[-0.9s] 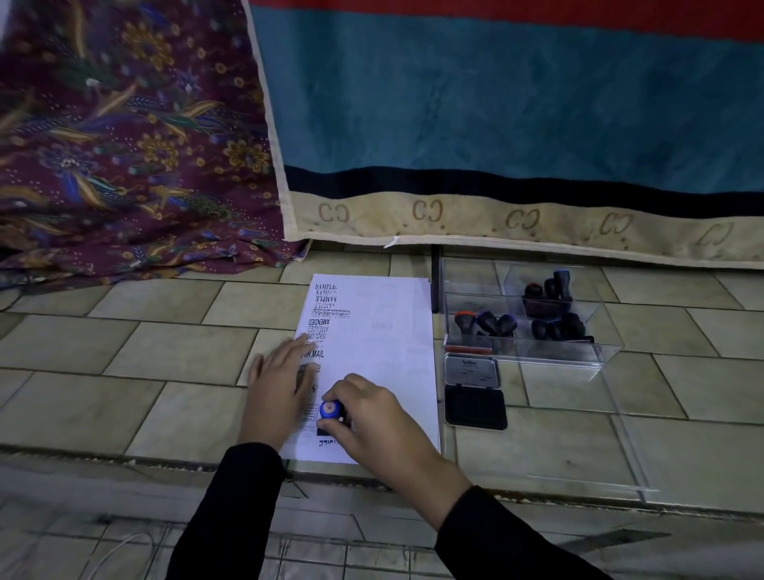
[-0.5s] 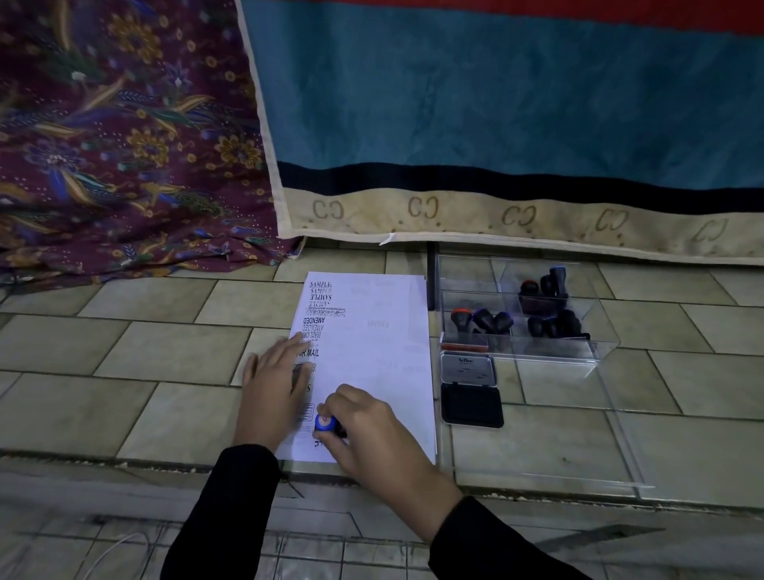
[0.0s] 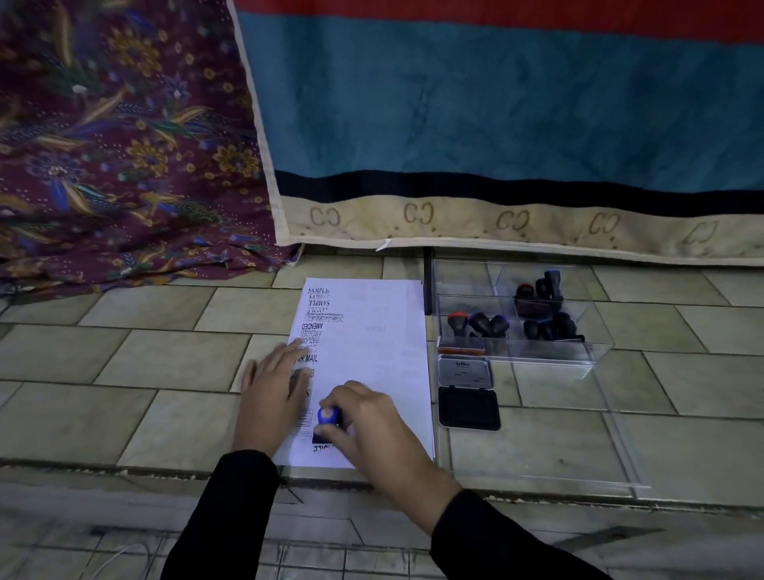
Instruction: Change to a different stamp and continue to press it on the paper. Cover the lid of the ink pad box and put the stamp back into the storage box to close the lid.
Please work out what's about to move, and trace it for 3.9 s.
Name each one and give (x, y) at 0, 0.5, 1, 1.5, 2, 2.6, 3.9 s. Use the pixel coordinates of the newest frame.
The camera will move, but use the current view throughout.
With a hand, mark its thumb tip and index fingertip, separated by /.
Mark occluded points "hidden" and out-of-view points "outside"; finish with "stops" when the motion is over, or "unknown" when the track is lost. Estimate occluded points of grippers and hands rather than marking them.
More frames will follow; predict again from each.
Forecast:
blue-topped rubber stamp: (327, 425) (483, 298) (455, 315) (447, 321) stops
left hand: (303, 370)/(308, 351) (295, 361)/(304, 341) (299, 363)/(301, 338) (392, 376)/(383, 349) (469, 426)/(439, 375) (470, 407)/(451, 370) (472, 417)/(454, 389)
right hand: (321, 421)/(325, 412) (478, 294)/(482, 284) (454, 308)/(451, 303) (505, 336)/(503, 341) (488, 372)/(485, 368) (500, 403)/(494, 391) (467, 422)/(460, 385)

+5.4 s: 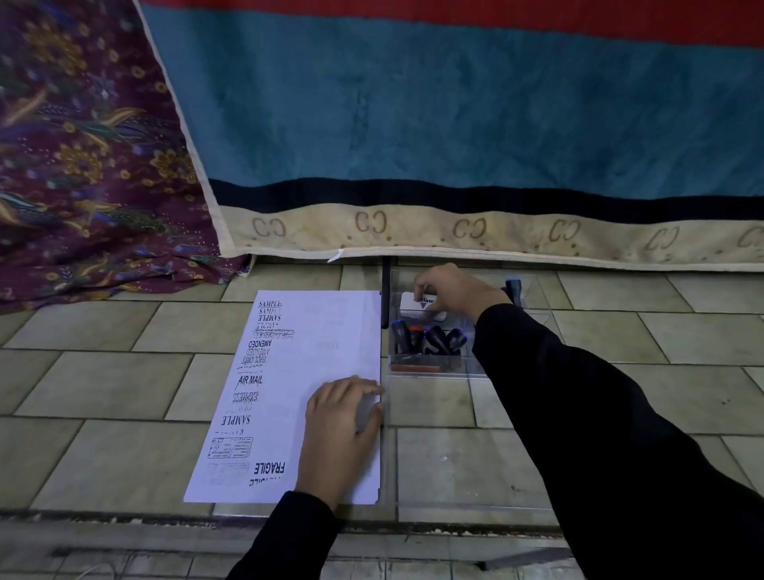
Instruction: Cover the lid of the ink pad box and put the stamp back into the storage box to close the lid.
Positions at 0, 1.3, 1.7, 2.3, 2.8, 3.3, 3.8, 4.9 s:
blue-topped rubber stamp: (401, 336) (401, 336) (401, 336) (401, 336) (401, 336) (401, 336) (401, 336) (400, 383)
Artline ink pad: (417, 304) (424, 306) (424, 306) (424, 306) (424, 306) (424, 306) (424, 306) (427, 343)
clear plastic lid: (468, 442) (483, 451) (489, 366) (469, 310) (471, 312) (472, 313) (473, 313) (482, 360)
clear plastic storage box: (460, 326) (460, 326) (460, 326) (460, 326) (460, 326) (460, 326) (471, 330) (480, 376)
left hand: (381, 401)/(384, 392) (378, 420)/(377, 425) (387, 361)/(390, 345) (387, 310)/(382, 297) (395, 314)/(388, 300) (392, 314)/(393, 303) (393, 314)/(388, 303) (391, 358)/(386, 343)
right hand: (430, 315)/(423, 302) (577, 445)/(584, 439) (585, 369)/(580, 346) (557, 315)/(550, 300) (565, 321)/(554, 311) (572, 326)/(553, 308) (558, 320)/(554, 314) (567, 371)/(562, 363)

